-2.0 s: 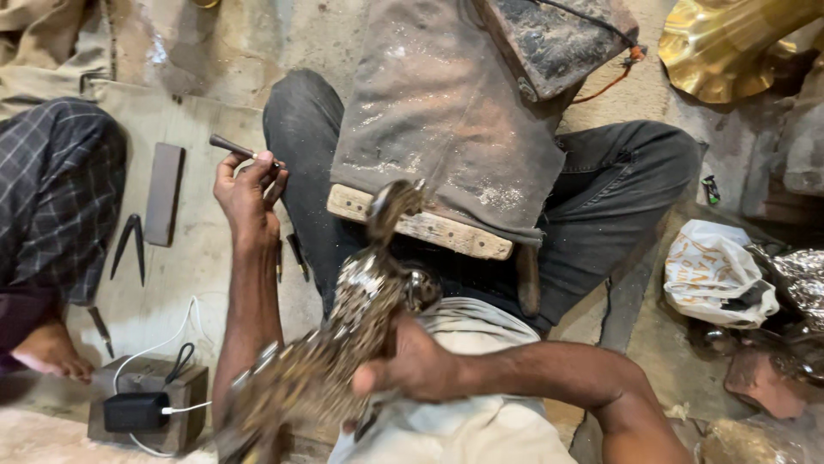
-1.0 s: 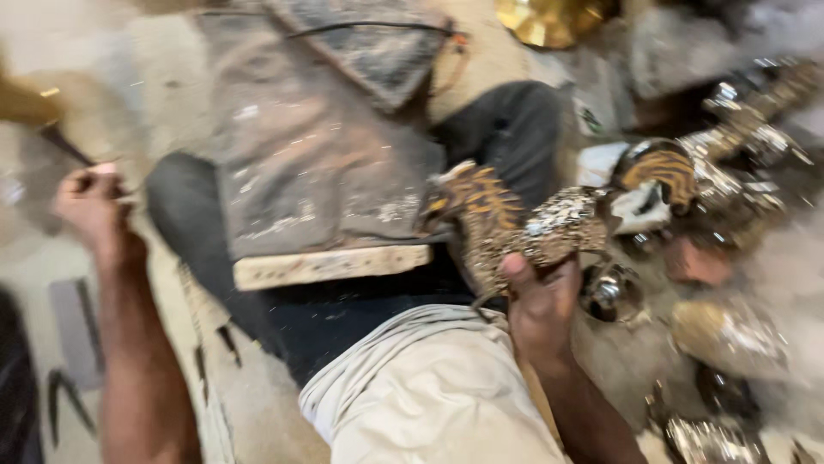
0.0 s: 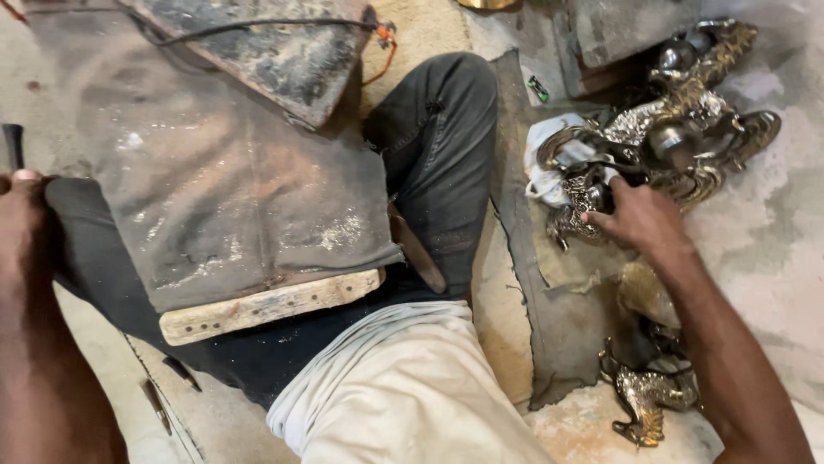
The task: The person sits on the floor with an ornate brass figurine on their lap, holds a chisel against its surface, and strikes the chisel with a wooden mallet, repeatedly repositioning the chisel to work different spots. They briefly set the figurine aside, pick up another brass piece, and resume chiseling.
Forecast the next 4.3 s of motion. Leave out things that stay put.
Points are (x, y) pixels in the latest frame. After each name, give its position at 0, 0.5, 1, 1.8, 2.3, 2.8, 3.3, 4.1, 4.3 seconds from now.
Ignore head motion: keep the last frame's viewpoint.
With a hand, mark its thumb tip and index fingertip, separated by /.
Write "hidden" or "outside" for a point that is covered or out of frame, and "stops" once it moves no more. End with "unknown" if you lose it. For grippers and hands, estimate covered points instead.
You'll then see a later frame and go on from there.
engraved brass horse figurine: (595, 191) (564, 203) stops
engraved brass horse figurine on a ball: (657, 391) (657, 391) (665, 382) (611, 396) (363, 239) (271, 249) (254, 255) (225, 243) (225, 243)
dark metal chisel: (15, 151) (13, 154) (9, 159) (3, 167) outside outside (133, 280) outside outside
black cord with orange ends: (245, 26) (245, 26) (245, 26) (245, 26) (245, 26) (245, 26) (165, 49) outside outside
left hand: (25, 140)/(49, 150) (20, 148)/(44, 160) (45, 141)/(62, 154) (9, 169)/(14, 191) outside outside (134, 307)/(115, 303) outside outside
right hand: (574, 213)/(611, 181) (573, 203)/(590, 200) (593, 375)/(627, 351) (570, 399)/(584, 367) (352, 391)/(305, 343) (229, 235)/(235, 181) (297, 53)/outside (26, 24)/(35, 32) outside

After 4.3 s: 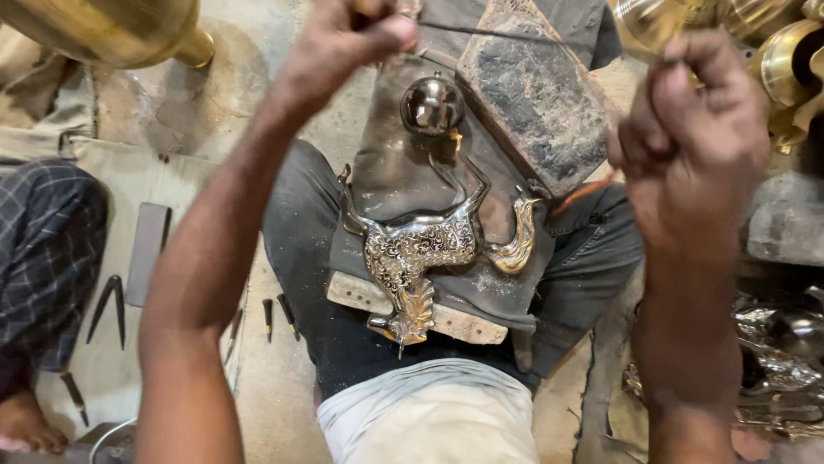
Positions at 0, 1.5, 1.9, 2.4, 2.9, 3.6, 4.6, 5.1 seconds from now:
dark metal chisel: (364, 8) (264, 114) (280, 138) (255, 157) (239, 173) (210, 199) (252, 206) (210, 211)
black cord with orange ends: (515, 36) (437, 207) (438, 210) (438, 209) (443, 213) (440, 213) (457, 214) (423, 219)
left hand: (418, 26)/(389, 29) (321, 155)/(279, 137) (335, 169)/(294, 155) (311, 181)/(274, 168) (301, 191)/(259, 190) (272, 208)/(233, 213) (306, 216)/(271, 221) (260, 213)/(240, 224)
right hand: (654, 101)/(642, 102) (512, 210)/(487, 210) (525, 234)/(497, 229) (536, 205)/(505, 198) (518, 221)/(492, 216) (533, 234)/(508, 228) (502, 212)/(476, 203) (478, 230)/(469, 215)

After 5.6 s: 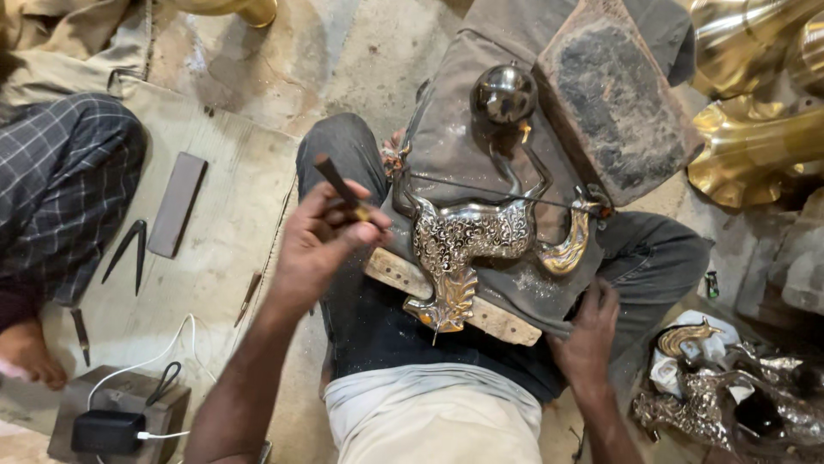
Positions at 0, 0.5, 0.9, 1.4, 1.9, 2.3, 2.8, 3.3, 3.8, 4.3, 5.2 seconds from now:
dark metal chisel: (341, 187) (426, 246) (426, 247) (429, 243) (431, 241) (432, 254) (429, 252) (429, 250) (436, 239) (451, 235) (450, 242)
flat wooden mallet: (561, 351) (721, 289) (478, 212) (458, 138) (523, 126) (461, 226) (471, 225) (464, 209) (520, 202) (461, 145) (462, 207)
left hand: (369, 230)/(366, 200) (426, 270)/(432, 224) (419, 263)/(426, 232) (418, 259)/(432, 219) (418, 260)/(433, 213) (417, 258)/(436, 225) (417, 259)/(435, 226) (412, 264)/(433, 240) (455, 266)/(434, 214) (463, 252)/(442, 213) (455, 249)/(439, 207)
right hand: (551, 308)/(586, 268) (646, 304)/(705, 274) (574, 304)/(574, 226) (533, 252)/(514, 176) (552, 273)/(527, 214) (557, 276)/(536, 198) (572, 282)/(553, 211) (568, 302)/(549, 231) (598, 314)/(617, 235) (591, 264)/(581, 177) (543, 250)/(507, 183)

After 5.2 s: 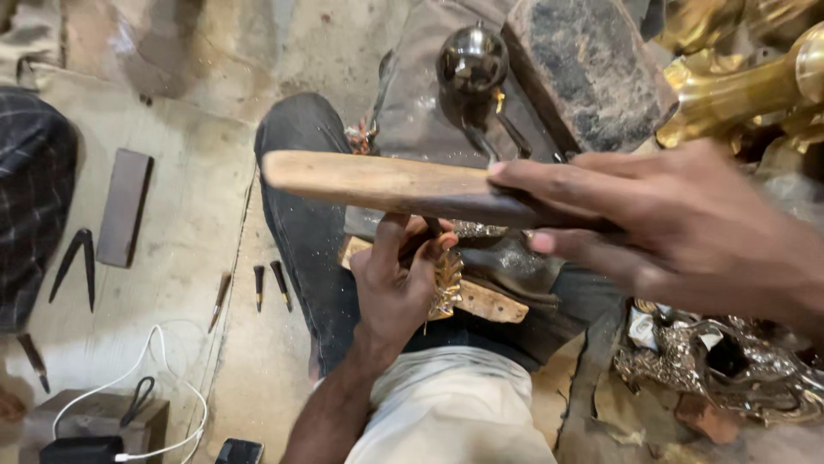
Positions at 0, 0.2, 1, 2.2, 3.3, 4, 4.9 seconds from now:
dark metal chisel: (433, 228) (430, 217) (430, 214) (431, 217) (276, 217) (379, 239) (403, 226)
flat wooden mallet: (444, 191) (424, 102) (536, 83) (451, 172) (618, 109) (672, 143) (477, 85)
left hand: (438, 235)/(417, 192) (439, 236)/(417, 191) (435, 235)/(418, 186) (429, 236)/(420, 185) (329, 230)/(275, 198) (407, 255)/(368, 212) (422, 246)/(403, 215)
right hand: (539, 234)/(495, 162) (558, 227)/(527, 165) (541, 241)/(500, 155) (563, 235)/(555, 157) (654, 237)/(660, 157) (594, 177)/(613, 145) (576, 143)/(550, 83)

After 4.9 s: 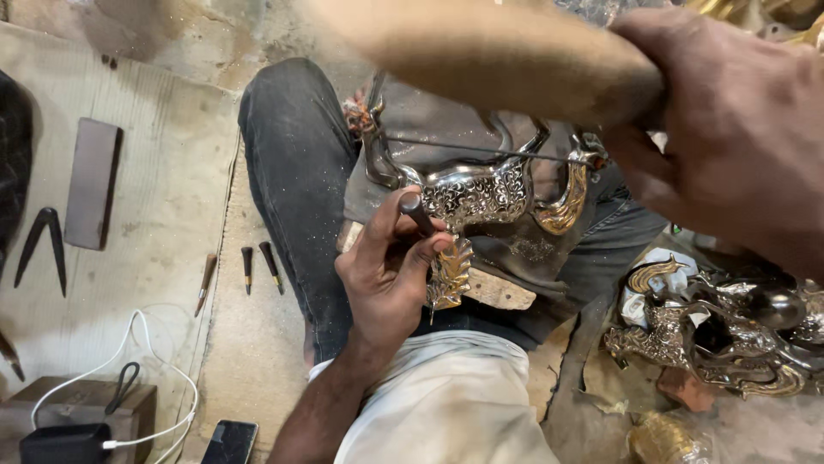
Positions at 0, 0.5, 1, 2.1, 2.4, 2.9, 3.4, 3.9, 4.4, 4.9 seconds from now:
dark metal chisel: (420, 217) (422, 225) (418, 250) (503, 203) (494, 210) (498, 212) (529, 238) (559, 289) (406, 236) (407, 271)
flat wooden mallet: (515, 58) (459, 120) (536, 167) (588, 169) (574, 161) (584, 175) (613, 229) (644, 296) (591, 160) (492, 180)
left hand: (441, 239)/(421, 205) (436, 244)/(423, 216) (445, 247)/(416, 215) (505, 233)/(530, 174) (493, 230)/(500, 166) (491, 236)/(504, 175) (509, 258)/(560, 220) (492, 266)/(574, 259) (438, 247)/(392, 215) (438, 248)/(407, 225)
right hand: (623, 130)/(604, 59) (611, 144)/(583, 81) (616, 141)/(588, 94) (644, 186)/(652, 145) (651, 172)/(658, 131) (648, 185)/(658, 140) (611, 243)/(633, 217) (576, 291)/(624, 270) (618, 205)/(653, 149) (640, 144)/(608, 86)

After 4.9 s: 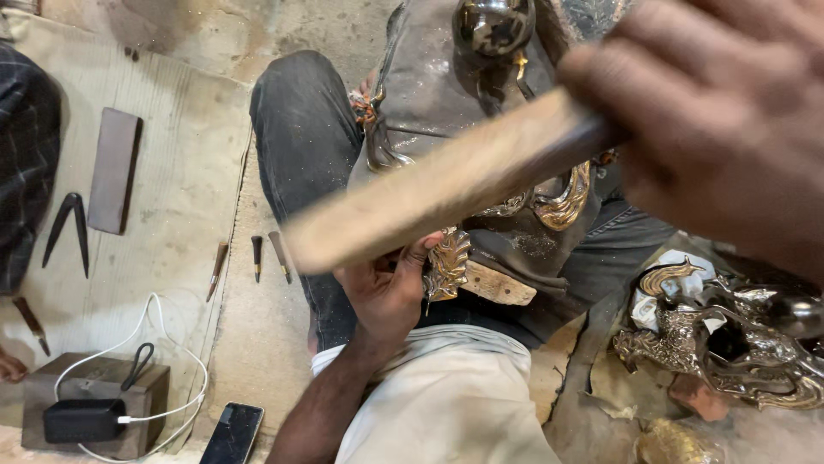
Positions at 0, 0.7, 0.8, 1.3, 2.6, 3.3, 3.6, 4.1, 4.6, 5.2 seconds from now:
dark metal chisel: (397, 259) (404, 241) (413, 219) (473, 198) (503, 208) (392, 213) (411, 216) (414, 210) (382, 205) (419, 205)
flat wooden mallet: (476, 168) (498, 156) (443, 79) (557, 136) (659, 156) (533, 123) (458, 150) (402, 144) (435, 128) (369, 99)
left hand: (429, 237)/(398, 213) (436, 233)/(408, 195) (437, 236)/(404, 199) (466, 228)/(478, 174) (485, 238)/(517, 182) (427, 236)/(381, 183) (434, 236)/(398, 188) (438, 231)/(402, 184) (417, 223)/(368, 177) (437, 225)/(407, 172)
right hand: (627, 133)/(591, 71) (637, 121)/(595, 51) (639, 123)/(597, 55) (647, 175)/(642, 120) (632, 216)/(653, 177) (573, 227)/(606, 152) (577, 205)/(577, 143) (573, 166)/(561, 113) (602, 162)/(580, 94) (569, 169)/(563, 102)

